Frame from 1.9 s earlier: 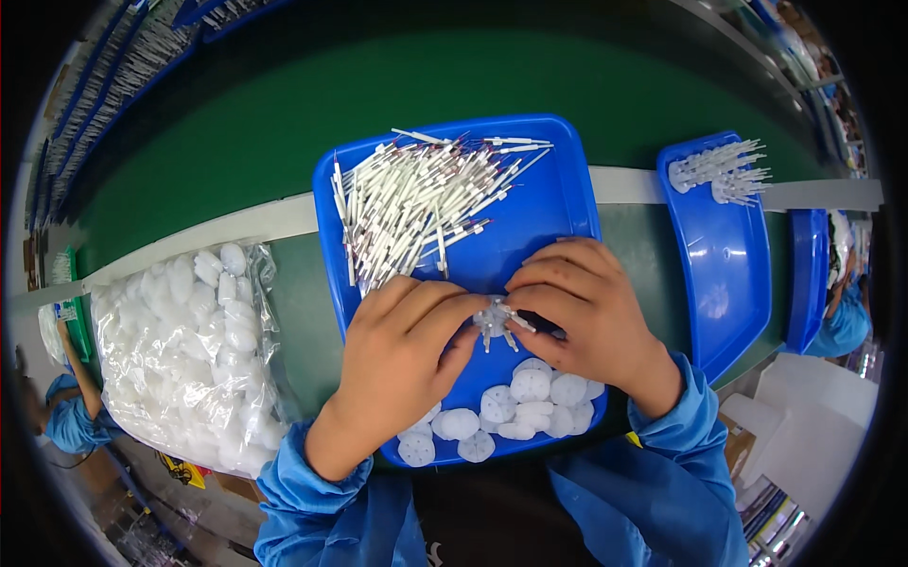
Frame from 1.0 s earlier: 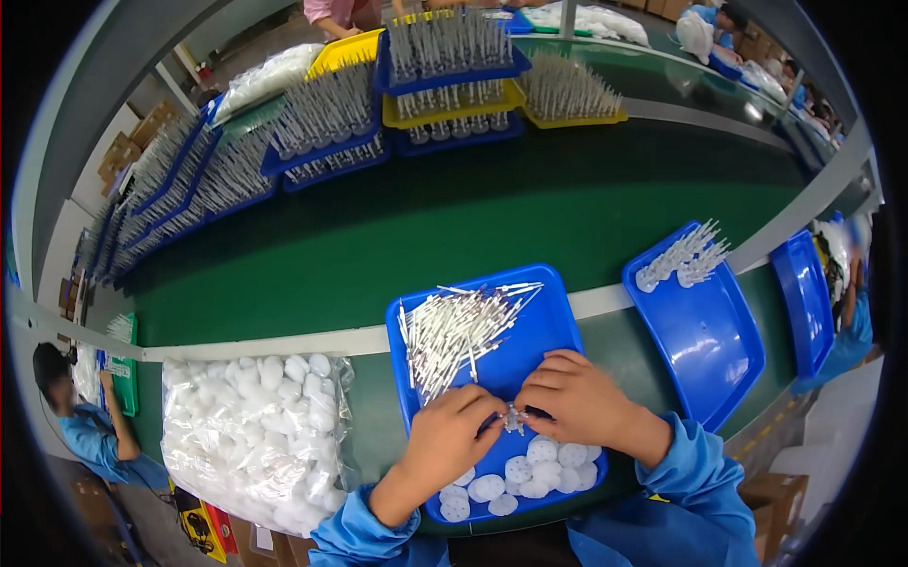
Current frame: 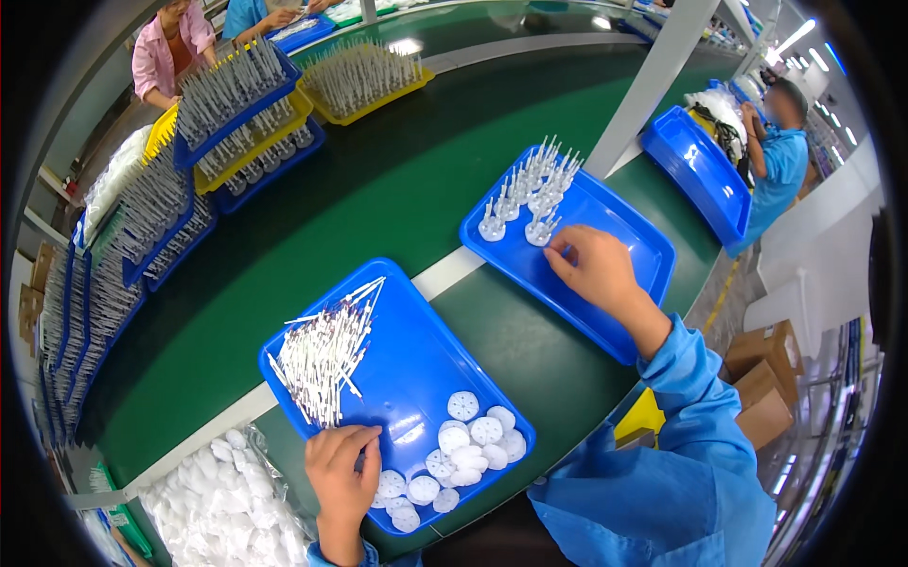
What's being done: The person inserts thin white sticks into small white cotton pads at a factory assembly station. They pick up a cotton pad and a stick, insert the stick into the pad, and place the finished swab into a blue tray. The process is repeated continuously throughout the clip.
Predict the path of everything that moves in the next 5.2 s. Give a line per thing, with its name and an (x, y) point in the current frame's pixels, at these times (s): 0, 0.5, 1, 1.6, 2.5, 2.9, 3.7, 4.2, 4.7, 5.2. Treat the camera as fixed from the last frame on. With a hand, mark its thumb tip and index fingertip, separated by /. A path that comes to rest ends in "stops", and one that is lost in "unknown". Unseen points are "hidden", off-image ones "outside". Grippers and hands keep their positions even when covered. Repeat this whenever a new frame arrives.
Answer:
white disc with inserted sticks: hidden hidden hidden hidden (526, 125) (436, 368) (386, 409) (393, 408) (402, 407) (404, 414)
left hand: (374, 443)/(376, 433) (376, 443)/(377, 433) (378, 444)/(379, 435) (377, 433)/(371, 417) (373, 425)/(369, 410) (427, 414)/(370, 353) (405, 425)/(364, 381) (408, 428)/(374, 381) (412, 430)/(387, 381) (408, 441)/(390, 393)
right hand: (553, 254)/(556, 248) (556, 210)/(566, 209) (540, 257)/(544, 250) (558, 250)/(569, 252) (551, 104)/(544, 99) (448, 335)/(426, 335) (412, 406)/(399, 389) (411, 411)/(404, 387) (419, 397)/(408, 381) (422, 409)/(413, 392)

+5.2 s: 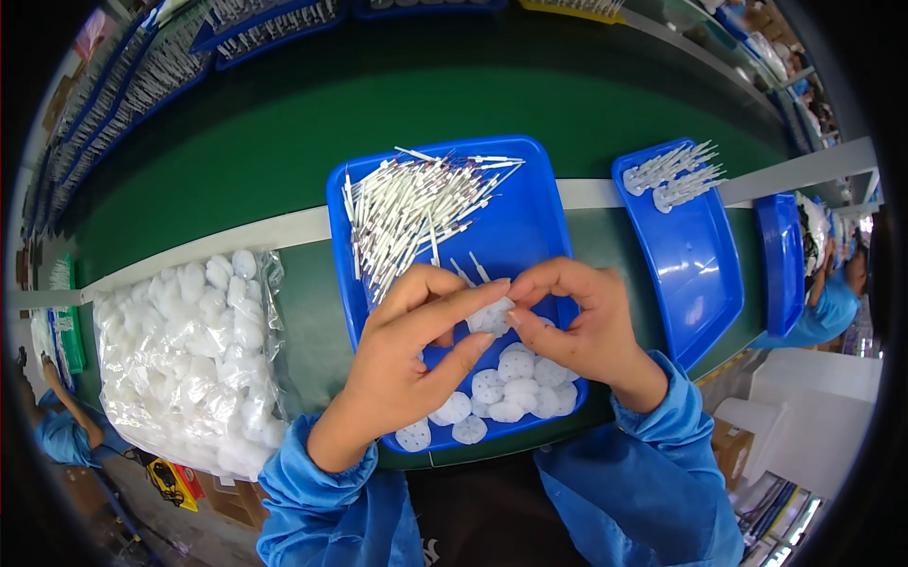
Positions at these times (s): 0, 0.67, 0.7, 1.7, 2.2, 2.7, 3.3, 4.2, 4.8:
white disc with inserted sticks: (491, 316) (484, 317) (481, 318) (456, 317) (723, 143) (688, 152) hidden hidden hidden
white disc with inserted sticks: hidden hidden hidden hidden hidden hidden hidden (652, 255) (484, 315)
left hand: (477, 349)/(498, 285) (439, 331)/(462, 299) (442, 334)/(463, 304) (436, 323)/(439, 304) (415, 315)/(430, 295) (418, 317)/(430, 296) (416, 318)/(429, 296) (451, 331)/(463, 276) (483, 332)/(487, 275)
right hand: (511, 319)/(513, 296) (526, 324)/(514, 314) (522, 327)/(509, 316) (482, 322)/(489, 313) (746, 150)/(745, 144) (704, 140)/(705, 136) (684, 146)/(684, 143) (687, 252)/(674, 249) (516, 327)/(512, 284)

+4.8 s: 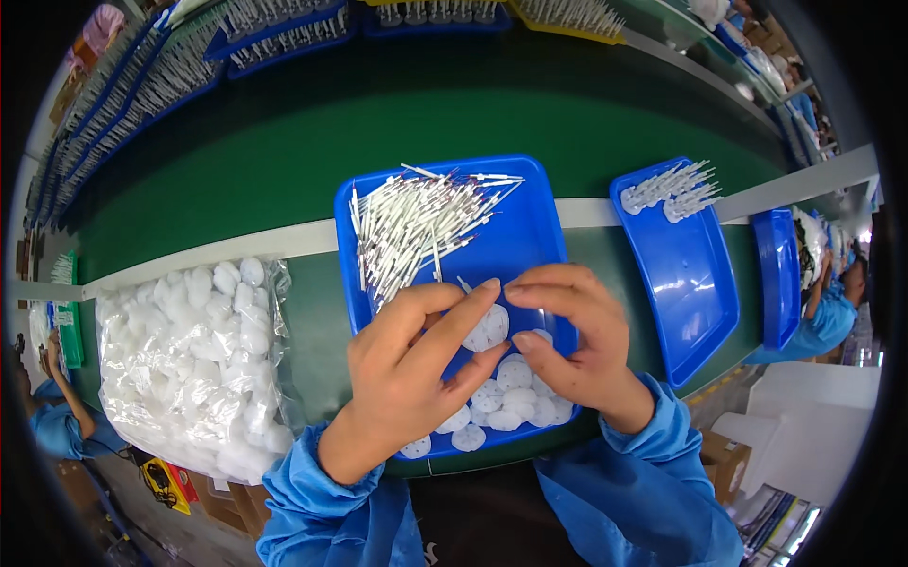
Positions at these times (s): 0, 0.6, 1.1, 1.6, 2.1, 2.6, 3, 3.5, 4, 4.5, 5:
white disc with inserted sticks: (485, 326) (484, 324) (491, 300) (489, 302) (667, 229) (662, 214) stops
white perforated disc: hidden hidden hidden hidden hidden hidden (411, 362) (419, 355) (430, 238) (425, 235) (440, 250)
thin white stick: hidden hidden hidden hidden hidden hidden hidden (470, 275) (477, 252) (464, 249) (460, 244)
left hand: (483, 343)/(489, 288) (486, 345)/(491, 288) (469, 345)/(458, 256) (467, 307)/(480, 288) (422, 324)/(436, 297) (430, 329)/(435, 306) (398, 368)/(418, 333) (401, 373)/(429, 337) (434, 252)/(428, 217) (427, 253)/(429, 213) (435, 273)/(439, 228)
right hand: (515, 339)/(512, 297) (512, 331)/(509, 305) (520, 316)/(514, 309) (504, 312)/(510, 304) (668, 251)/(671, 246) (659, 265)/(660, 257) (465, 288)/(456, 279) (479, 283)/(463, 268) (465, 260)/(464, 240) (466, 265)/(464, 245) (465, 257)/(473, 243)

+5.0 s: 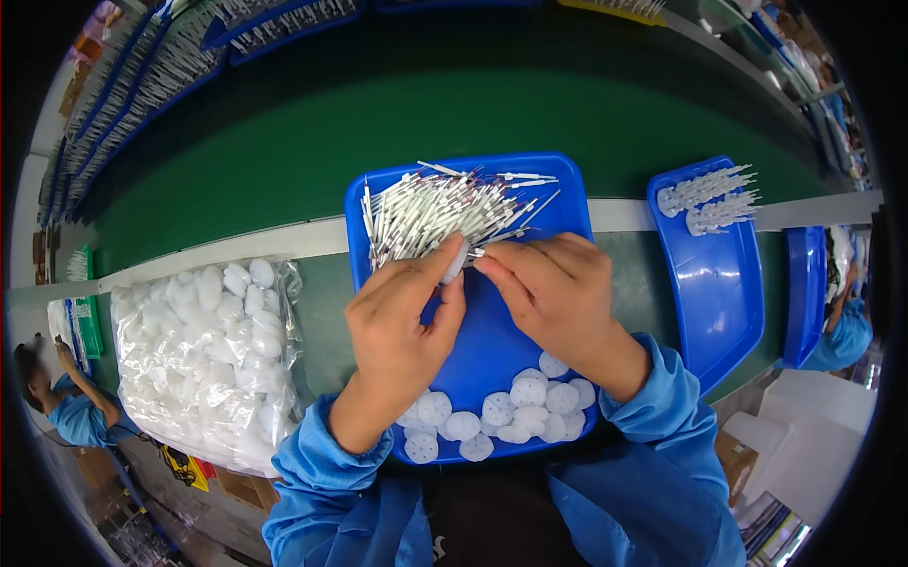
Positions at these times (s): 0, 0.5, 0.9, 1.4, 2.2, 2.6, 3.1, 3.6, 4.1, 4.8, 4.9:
white perforated disc: (455, 261) (478, 279) (487, 289) (497, 302) (449, 267) (441, 256) (442, 253) (450, 259) (455, 272) (475, 279) (479, 281)
thin white stick: (478, 254) hidden hidden hidden (480, 306) (473, 299) (479, 294) (477, 295) (481, 288) hidden hidden
thin white stick: hidden hidden hidden hidden hidden (506, 241) (483, 265) (481, 266) (475, 261) hidden hidden
left hand: (450, 282)/(455, 237) (456, 286)/(458, 286) (477, 303)/(469, 301) (481, 314)/(477, 312) (449, 277)/(452, 242) (442, 267)/(440, 226) (441, 265)/(437, 229) (446, 270)/(452, 235) (459, 290)/(455, 249) (473, 299)/(472, 252) (473, 298)/(478, 251)
right hand: (483, 267)/(492, 254) (506, 295)/(503, 248) (503, 289)/(495, 261) (519, 322)/(515, 278) (525, 250)/(515, 241) (522, 241)/(515, 230) (494, 279)/(486, 256) (485, 277)/(487, 263) (477, 272)/(486, 259) (500, 285)/(489, 252) (502, 281)/(495, 253)

